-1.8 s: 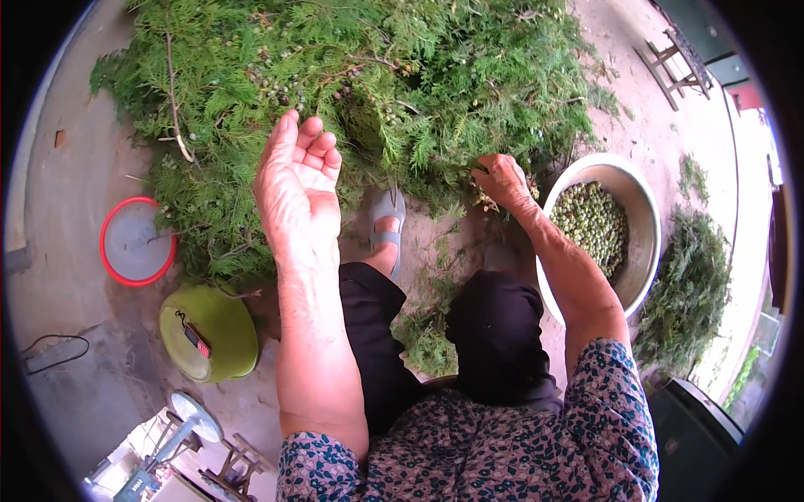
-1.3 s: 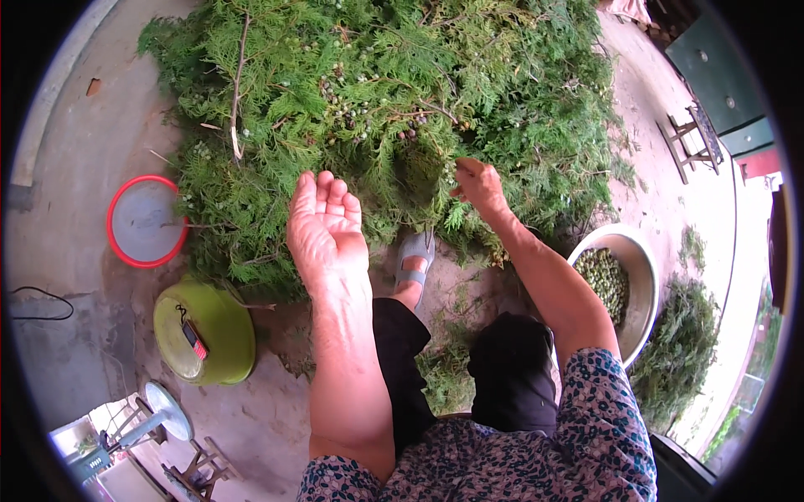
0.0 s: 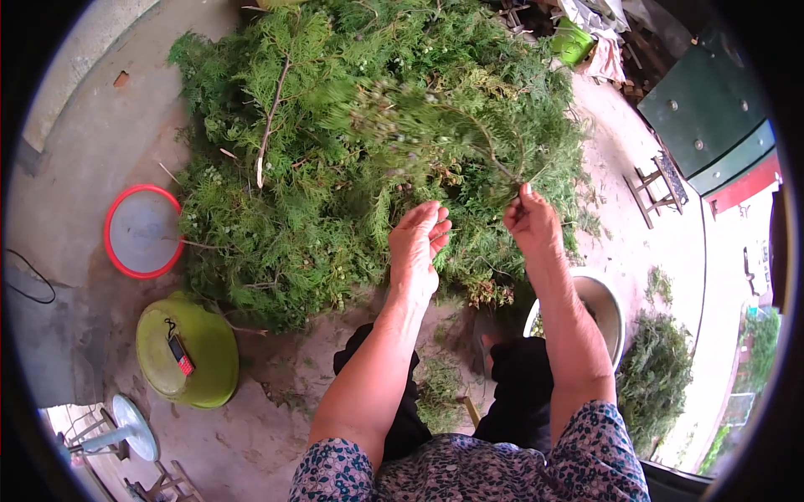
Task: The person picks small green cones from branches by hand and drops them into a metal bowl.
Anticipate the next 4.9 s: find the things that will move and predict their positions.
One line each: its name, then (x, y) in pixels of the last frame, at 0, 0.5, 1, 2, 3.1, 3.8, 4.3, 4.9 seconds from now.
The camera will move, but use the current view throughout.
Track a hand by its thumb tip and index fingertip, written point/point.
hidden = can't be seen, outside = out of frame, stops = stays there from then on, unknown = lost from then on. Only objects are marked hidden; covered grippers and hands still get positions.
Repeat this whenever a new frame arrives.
cypress branch with cones: (440, 132) (391, 195) (448, 192) (444, 202) (459, 214) (463, 217) (474, 219) (482, 225)
left hand: (430, 206)/(432, 203) (412, 193)/(406, 197) (464, 227)/(459, 219) (478, 240)/(469, 223) (484, 237)/(472, 232) (487, 236)/(479, 232) (500, 246)/(481, 234) (512, 254)/(500, 240)
right hand: (524, 183)/(520, 192) (460, 254)/(455, 247) (514, 231)/(502, 214) (538, 207)/(519, 207) (531, 225)/(526, 222) (524, 232)/(522, 224) (508, 235)/(507, 225) (514, 223)/(515, 221)

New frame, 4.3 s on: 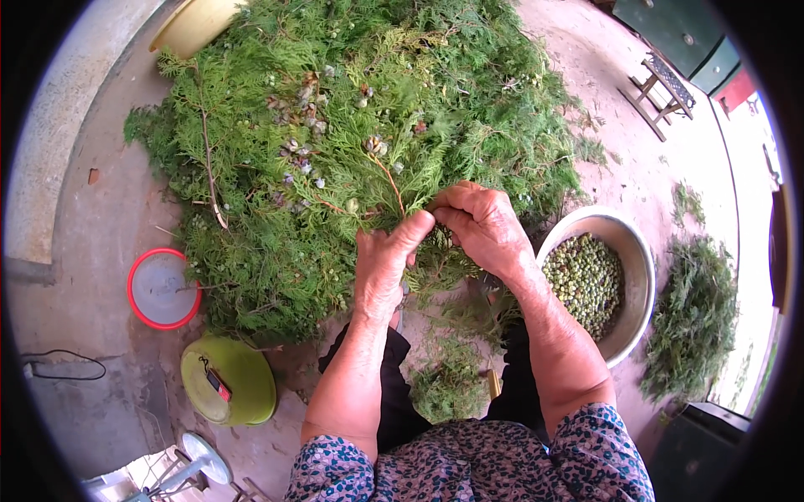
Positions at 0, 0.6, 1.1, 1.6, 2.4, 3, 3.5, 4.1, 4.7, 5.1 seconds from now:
cypress branch with cones: (389, 201) (397, 206) (391, 209) (397, 212) (409, 214) (402, 217) (403, 217) (405, 217) (419, 215) (425, 231)
left hand: (431, 221)/(418, 211) (449, 227)/(439, 211) (420, 217)/(416, 216) (423, 225)/(417, 224) (438, 228)/(431, 227) (434, 231)/(431, 241) (433, 233)/(431, 245) (439, 231)/(428, 237) (448, 234)/(430, 237) (446, 246)/(430, 251)
right hand: (446, 204)/(441, 193) (444, 188)/(450, 184) (520, 135)/(512, 135) (516, 137)/(508, 148) (472, 169)/(472, 174) (539, 134)/(535, 127) (477, 170)/(480, 166) (458, 188)/(463, 193) (468, 164)/(474, 166) (548, 137)/(542, 136)

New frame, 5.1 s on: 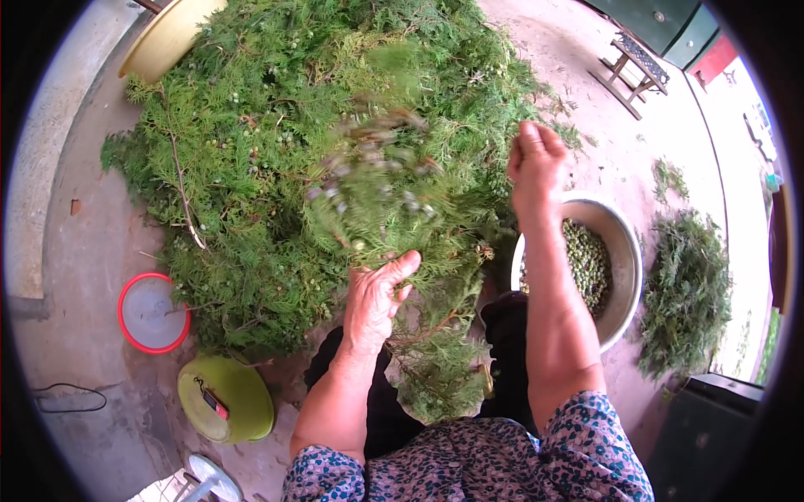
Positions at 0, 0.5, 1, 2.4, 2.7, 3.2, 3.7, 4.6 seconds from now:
cypress branch with cones: (392, 236) (383, 223) (410, 233) (443, 424) (414, 401) (412, 392) (413, 391) (414, 409)
left hand: (413, 250)/(400, 255) (406, 232)/(390, 241) (424, 248)/(406, 250) (467, 435)/(462, 420) (416, 408)/(408, 399) (404, 393)/(397, 384) (414, 396)/(410, 392) (405, 403)/(407, 393)
right hand: (511, 128)/(504, 128) (449, 165)/(440, 165) (502, 139)/(495, 141) (464, 424)/(474, 419) (453, 394)/(459, 383) (430, 400)/(428, 395) (421, 401)/(422, 388) (421, 408)/(425, 382)

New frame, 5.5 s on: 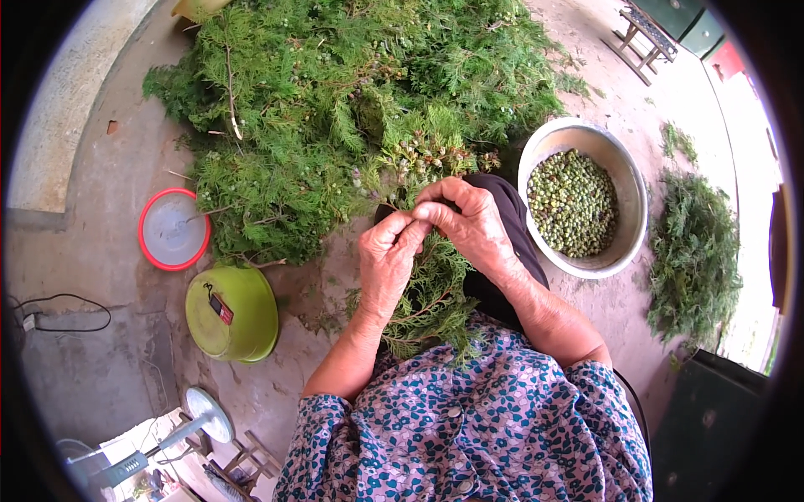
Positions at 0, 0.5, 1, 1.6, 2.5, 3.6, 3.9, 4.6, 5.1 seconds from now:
left hand: (425, 221)/(425, 224) (403, 211)/(410, 214) (411, 214)/(414, 218) (422, 235)/(418, 234) (403, 220)/(399, 214) (410, 216)/(411, 220) (409, 212)/(412, 212) (407, 211)/(412, 215) (416, 213)/(415, 221)
right hand: (423, 206)/(424, 200) (422, 212)/(420, 210) (416, 222)/(416, 211) (586, 171)/(579, 158) (426, 207)/(418, 199) (408, 207)/(412, 202) (412, 204)/(416, 203) (438, 190)/(434, 187) (414, 212)/(420, 203)

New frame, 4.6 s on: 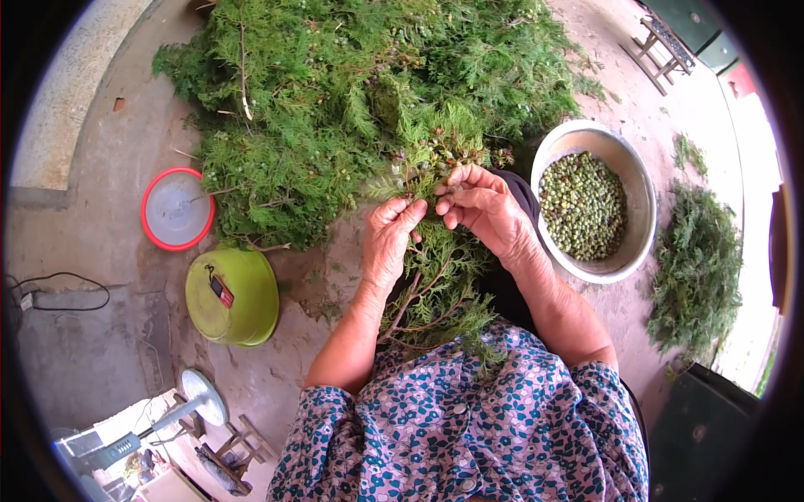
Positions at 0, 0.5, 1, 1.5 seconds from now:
right hand: (456, 183)/(451, 180) (429, 204)/(435, 195) (443, 195)/(442, 180) (505, 166)/(503, 171)

